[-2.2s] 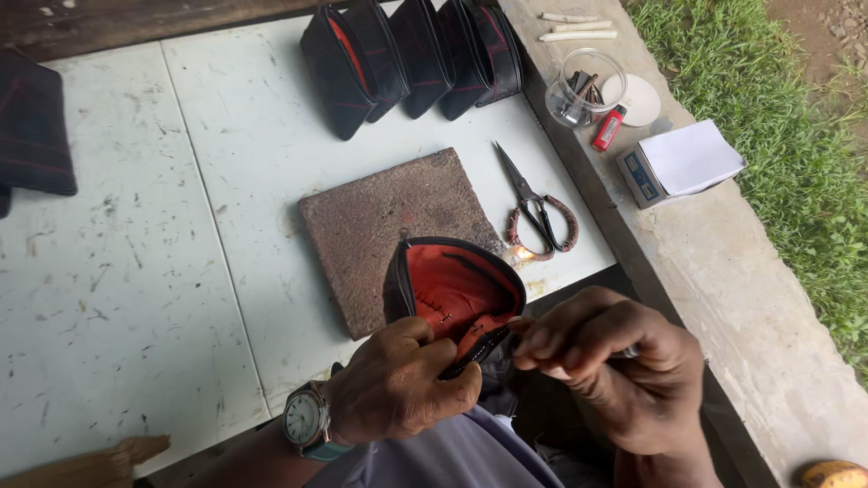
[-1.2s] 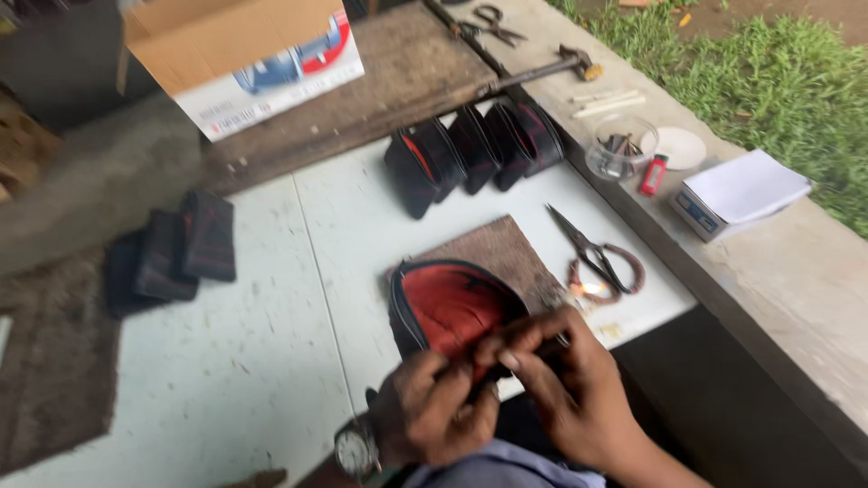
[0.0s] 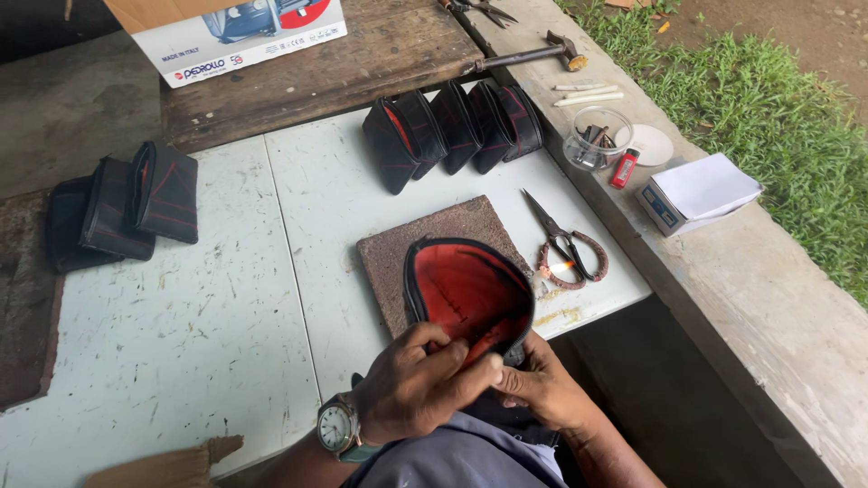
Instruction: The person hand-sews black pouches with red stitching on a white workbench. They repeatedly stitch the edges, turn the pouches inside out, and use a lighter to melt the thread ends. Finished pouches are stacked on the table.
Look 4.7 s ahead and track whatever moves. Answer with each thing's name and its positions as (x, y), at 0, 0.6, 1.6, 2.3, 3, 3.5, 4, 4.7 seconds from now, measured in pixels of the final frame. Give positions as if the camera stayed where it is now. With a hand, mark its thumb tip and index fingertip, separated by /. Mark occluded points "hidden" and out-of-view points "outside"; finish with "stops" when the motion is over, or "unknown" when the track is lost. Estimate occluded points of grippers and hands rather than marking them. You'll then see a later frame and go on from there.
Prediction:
black zip pouch with red stitching: (469, 301) (455, 327) (439, 329) (507, 360) (576, 336) (572, 326) (570, 322) (566, 321)
small black thread snips: hidden hidden hidden (601, 359) (653, 318) (639, 305) stops
left hand: (481, 374)/(491, 353) (425, 316)/(443, 321) (428, 327)/(432, 309) (470, 355)/(471, 293) (544, 319)/(525, 314) (540, 304)/(520, 302) stops
right hand: (490, 364)/(485, 326) (470, 348)/(472, 314) (456, 396)/(472, 325) (560, 374)/(555, 336) (621, 321)/(620, 295) (609, 305)/(607, 286) stops

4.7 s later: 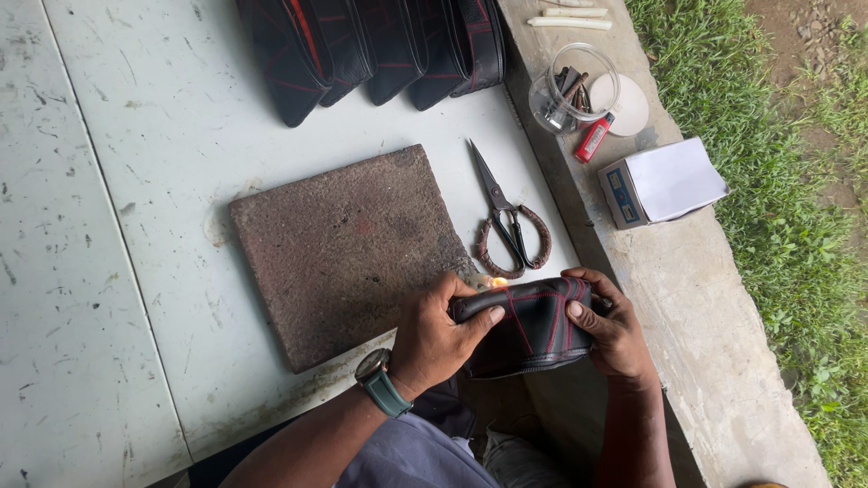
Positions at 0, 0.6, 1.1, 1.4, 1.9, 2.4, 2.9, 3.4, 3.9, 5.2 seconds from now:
black zip pouch with red stitching: (523, 325) (533, 359) (527, 380) (520, 387) (519, 384) (420, 382) (376, 347) (388, 359) (405, 400) (397, 407)
small black thread snips: (598, 304) (611, 331) (614, 356) (609, 360) (596, 355) (549, 390) hidden hidden hidden hidden
left hand: (500, 311)/(476, 305) (505, 355)/(485, 321) (501, 383)/(488, 336) (502, 391)/(483, 351) (523, 403)/(494, 351) (423, 369)/(463, 383) (249, 367)/(327, 322) (305, 389)/(320, 330) (395, 351)/(394, 343) (376, 336)/(366, 335)
right hand: (571, 303)/(569, 274) (578, 334)/(581, 298) (573, 366)/(580, 321) (563, 373)/(569, 326) (550, 377)/(553, 332) (514, 438)/(513, 315) (423, 344)/(430, 313) (416, 372)/(430, 346) (416, 385)/(438, 378) (413, 391)/(430, 384)

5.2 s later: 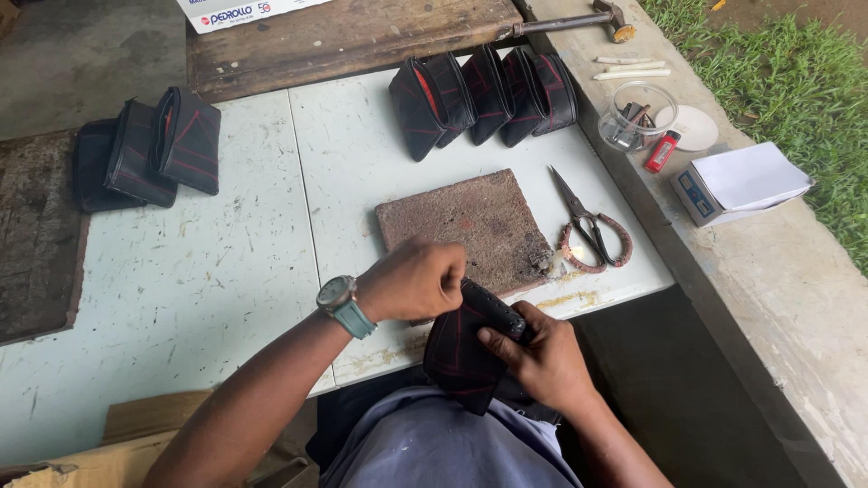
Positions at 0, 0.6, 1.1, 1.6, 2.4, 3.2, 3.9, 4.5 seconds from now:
black zip pouch with red stitching: (472, 346) (543, 374) (627, 364) (643, 350) (608, 364) (590, 326) (552, 363) (276, 146)
left hand: (455, 283)/(448, 281) (538, 312)/(540, 299) (576, 300)/(575, 299) (570, 285)/(570, 286) (574, 312)/(571, 316) (567, 277)/(555, 282) (557, 321)/(536, 278) (274, 148)/(248, 124)
right hand: (485, 335)/(501, 338) (572, 323)/(561, 325) (618, 293)/(604, 296) (614, 279)/(600, 285) (619, 341)/(624, 333) (595, 285)/(600, 291) (569, 307)/(567, 299) (444, 208)/(460, 201)

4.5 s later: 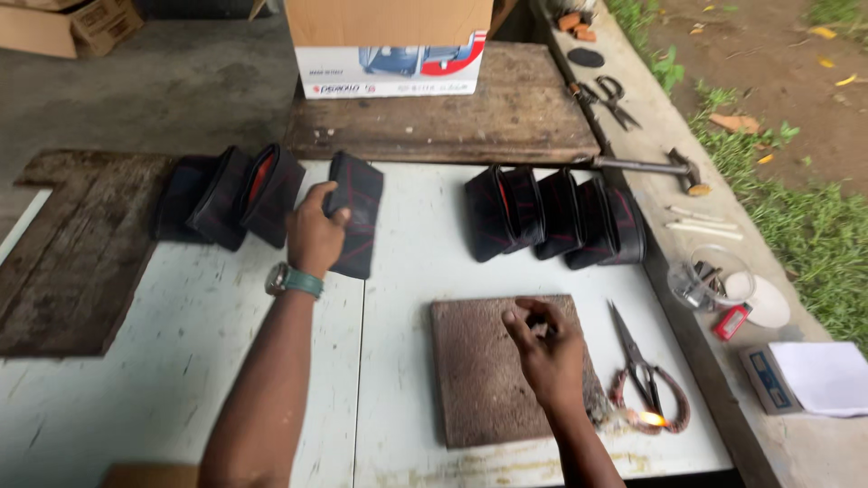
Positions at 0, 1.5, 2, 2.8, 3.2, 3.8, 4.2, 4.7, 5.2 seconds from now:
black zip pouch with red stitching: (353, 214) (338, 226) stops
black zip pouch with red stitching: (488, 214) hidden hidden outside outside outside (648, 476) (645, 465) (642, 469)
small black thread snips: hidden hidden hidden outside outside outside (695, 467) (687, 450) (688, 473)
left hand: (350, 216)/(333, 188) (543, 364)/(548, 370) (553, 450)/(546, 437) outside/(619, 471) outside/(652, 479) (641, 484)/(641, 457) (630, 450)/(634, 440) (625, 439)/(631, 428) (627, 438)/(636, 430)

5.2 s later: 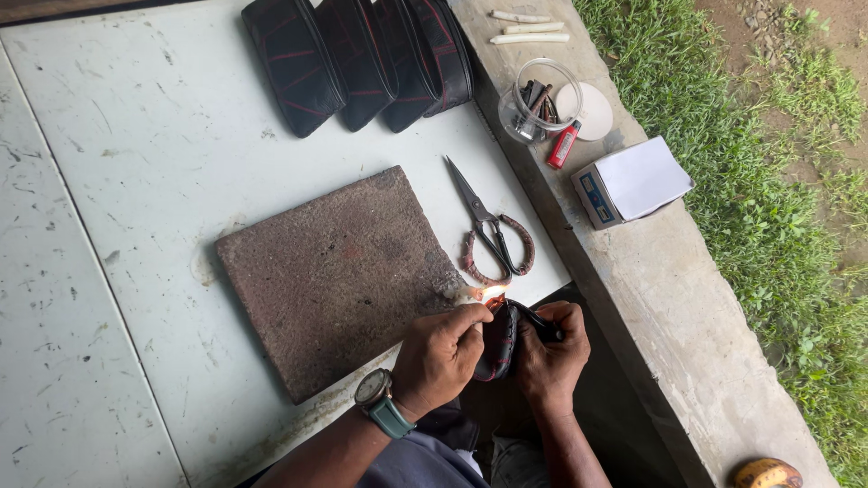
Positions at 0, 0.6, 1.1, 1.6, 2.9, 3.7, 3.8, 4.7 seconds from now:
black zip pouch with red stitching: (496, 340) (490, 344) (493, 377) outside (429, 479) (437, 405) (421, 414) (470, 430)
small black thread snips: (537, 321) (533, 320) (545, 355) (529, 429) hidden hidden hidden hidden
left hand: (479, 322)/(486, 312) (472, 333)/(479, 321) (480, 365)/(475, 334) (444, 486)/(477, 455) outside/(438, 480) (461, 416)/(452, 415) (472, 418)/(449, 414) (443, 424)/(431, 416)
right hand: (522, 314)/(540, 321) (515, 316)/(533, 321) (529, 349)/(548, 348) (509, 453)/(504, 451) (490, 483)/(454, 444) (471, 399)/(468, 394) (473, 404)/(472, 398) (499, 453)/(522, 433)

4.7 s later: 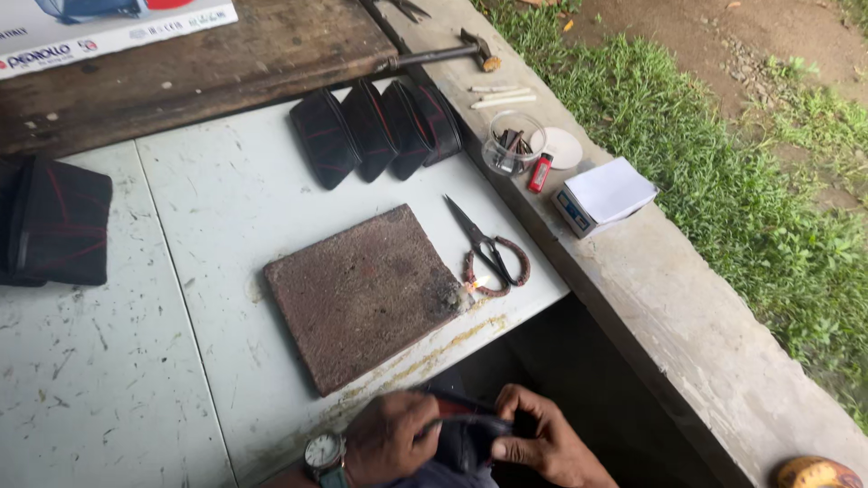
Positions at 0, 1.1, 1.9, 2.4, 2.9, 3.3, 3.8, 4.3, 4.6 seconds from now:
black zip pouch with red stitching: (461, 434) (472, 345) (468, 340) (468, 342) stops
left hand: (435, 430)/(423, 421) (451, 323)/(453, 314) (448, 316)/(450, 312) stops
right hand: (489, 453)/(513, 436) (499, 325)/(514, 320) (497, 315)/(507, 312) stops

